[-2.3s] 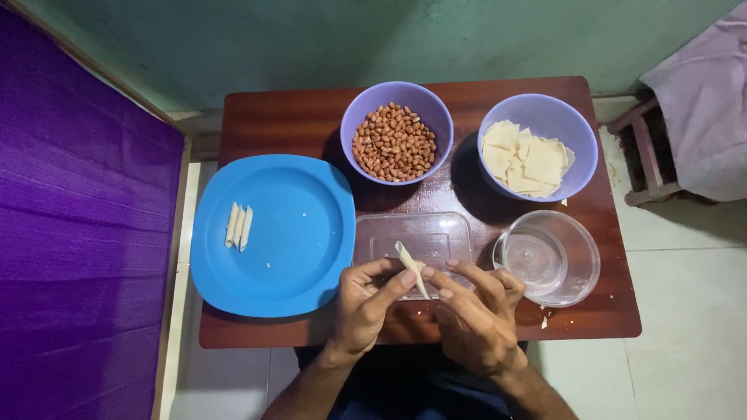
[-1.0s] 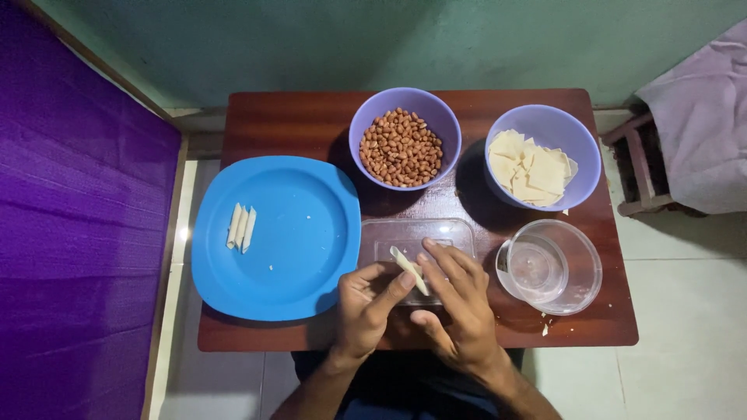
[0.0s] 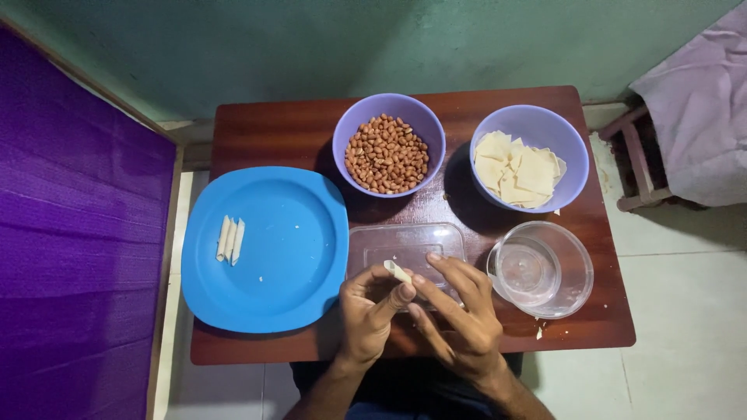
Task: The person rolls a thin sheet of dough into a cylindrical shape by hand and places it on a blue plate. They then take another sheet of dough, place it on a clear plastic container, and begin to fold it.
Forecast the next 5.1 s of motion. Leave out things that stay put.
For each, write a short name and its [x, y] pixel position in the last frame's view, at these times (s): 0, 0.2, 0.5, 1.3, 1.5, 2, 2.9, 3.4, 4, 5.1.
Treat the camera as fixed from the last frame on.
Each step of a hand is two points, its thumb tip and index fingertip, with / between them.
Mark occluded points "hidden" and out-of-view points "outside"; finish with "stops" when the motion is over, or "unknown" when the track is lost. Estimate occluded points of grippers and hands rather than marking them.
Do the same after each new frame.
left hand: [414, 286]/[410, 281] [416, 287]/[412, 280] [416, 288]/[413, 275] [417, 292]/[417, 272] [415, 293]/[410, 264] [412, 294]/[405, 262] [399, 289]/[379, 242] [406, 294]/[386, 247] [398, 287]/[370, 240] [406, 283]/[378, 248]
right hand: [413, 302]/[419, 276] [417, 299]/[419, 278] [420, 299]/[419, 276] [425, 303]/[424, 287] [433, 307]/[434, 286] [430, 322]/[438, 298] [423, 331]/[433, 295] [416, 330]/[428, 287] [412, 330]/[407, 262] [379, 319]/[400, 265]

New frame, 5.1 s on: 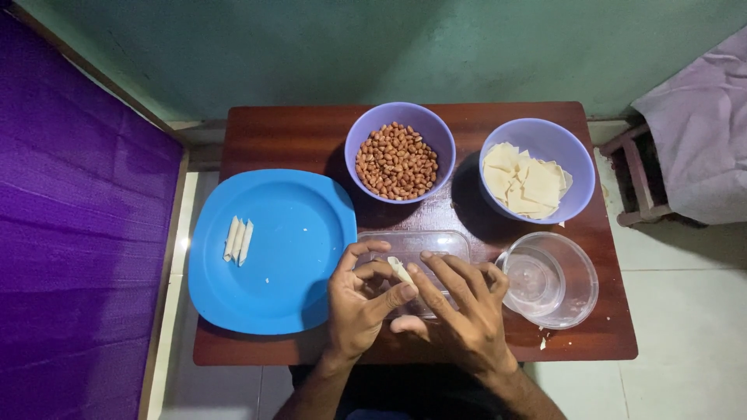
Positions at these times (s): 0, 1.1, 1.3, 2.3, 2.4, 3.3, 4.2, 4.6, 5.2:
left hand: [416, 287]/[388, 252] [415, 294]/[390, 260] [413, 291]/[388, 258] [409, 285]/[383, 249] [408, 284]/[383, 249] [405, 287]/[380, 256] [410, 287]/[383, 266] stops
right hand: [389, 323]/[412, 269] [405, 350]/[437, 293] [412, 349]/[449, 294] [480, 298]/[513, 280] [478, 298]/[512, 273] [406, 336]/[433, 296] [402, 320]/[418, 261] [401, 317]/[416, 265] [390, 330]/[411, 267]

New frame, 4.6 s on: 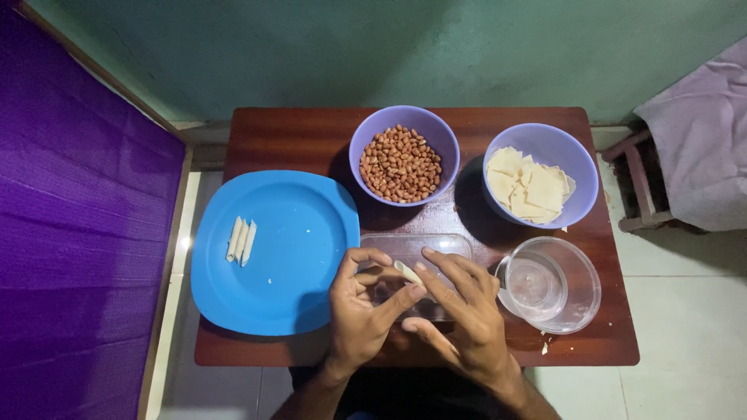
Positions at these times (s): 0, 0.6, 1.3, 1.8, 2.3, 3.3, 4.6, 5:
right hand: [405, 320]/[421, 268] [395, 333]/[416, 270] [401, 334]/[422, 285] [402, 333]/[422, 282] [422, 366]/[458, 322] [427, 358]/[457, 310] [439, 356]/[471, 310] [415, 345]/[432, 273]

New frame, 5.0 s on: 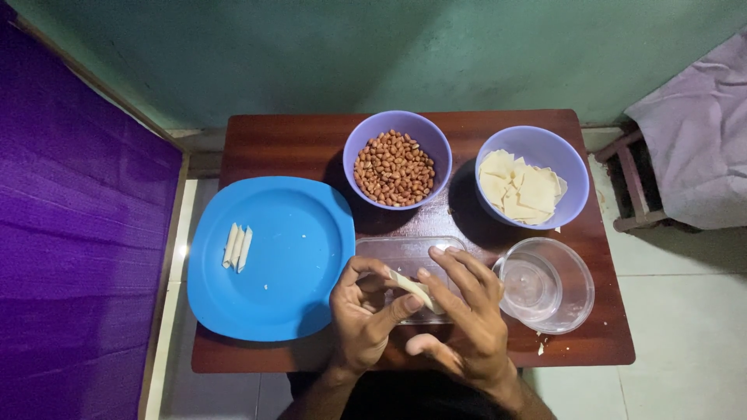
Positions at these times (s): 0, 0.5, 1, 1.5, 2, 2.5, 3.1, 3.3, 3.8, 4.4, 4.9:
left hand: [418, 301]/[388, 276] [420, 299]/[386, 277] [421, 300]/[388, 278] [420, 299]/[386, 276] [415, 298]/[382, 280] [413, 300]/[380, 280] [413, 300]/[379, 284] [411, 297]/[381, 284] [414, 296]/[385, 283] [416, 303]/[387, 287] [403, 294]/[385, 275]
right hand: [408, 347]/[424, 275] [395, 339]/[414, 276] [396, 338]/[418, 275] [403, 354]/[424, 284] [411, 354]/[424, 290] [432, 363]/[445, 297] [417, 369]/[435, 304] [420, 370]/[438, 305] [429, 370]/[446, 306] [437, 375]/[447, 307] [463, 372]/[465, 311]

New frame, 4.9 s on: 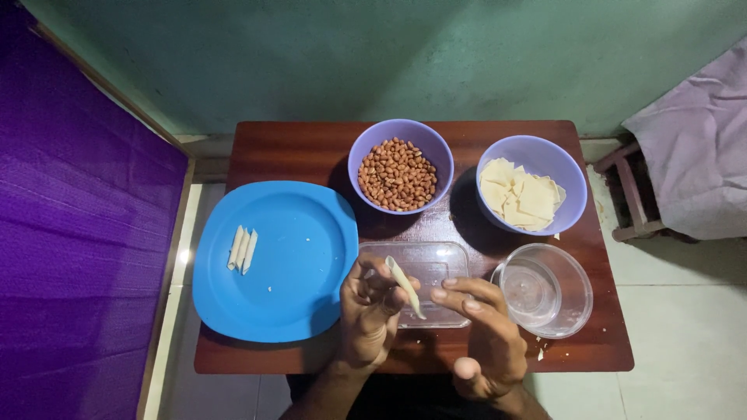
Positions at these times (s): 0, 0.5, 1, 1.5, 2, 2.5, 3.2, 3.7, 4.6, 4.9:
rolled dough sheet: [405, 285] [401, 282] [405, 284] [407, 277] [411, 281] [406, 277] [390, 279] [350, 290] [245, 268] [246, 258]
left hand: [405, 295]/[388, 277] [415, 302]/[389, 284] [406, 294]/[387, 276] [410, 291]/[389, 278] [418, 293]/[399, 283] [407, 288]/[389, 274] [392, 288]/[366, 265] [350, 303]/[324, 274] [227, 284]/[217, 293] [234, 276]/[221, 285]
right hand: [464, 368]/[466, 309] [427, 374]/[443, 307] [448, 373]/[455, 311] [443, 377]/[452, 318] [432, 361]/[444, 297] [447, 381]/[453, 313] [400, 307]/[421, 281] [364, 299]/[368, 286] [256, 262]/[249, 248] [251, 247]/[245, 240]

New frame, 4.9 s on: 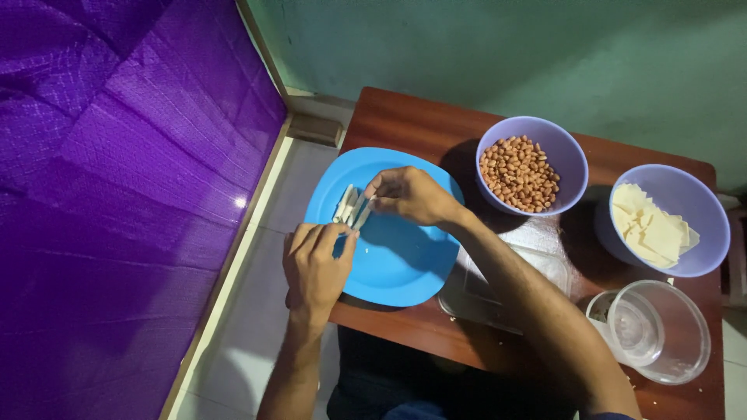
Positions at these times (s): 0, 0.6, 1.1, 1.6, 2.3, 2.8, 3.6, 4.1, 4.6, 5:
left hand: [354, 228]/[345, 233] [354, 232]/[345, 234] [353, 229]/[347, 231] [352, 229]/[346, 232] [360, 233]/[346, 232] [338, 208]/[335, 205] [374, 209]/[350, 197] [393, 201]/[375, 189] [571, 220]/[563, 205] [647, 225]/[658, 206]
right hand: [371, 205]/[366, 198] [368, 201]/[365, 187] [373, 200]/[369, 186] [369, 202]/[363, 189] [371, 198]/[363, 188] [393, 176]/[381, 158] [431, 250]/[436, 245] [693, 211]/[694, 193] [656, 253]/[661, 219] [713, 225]/[713, 195]

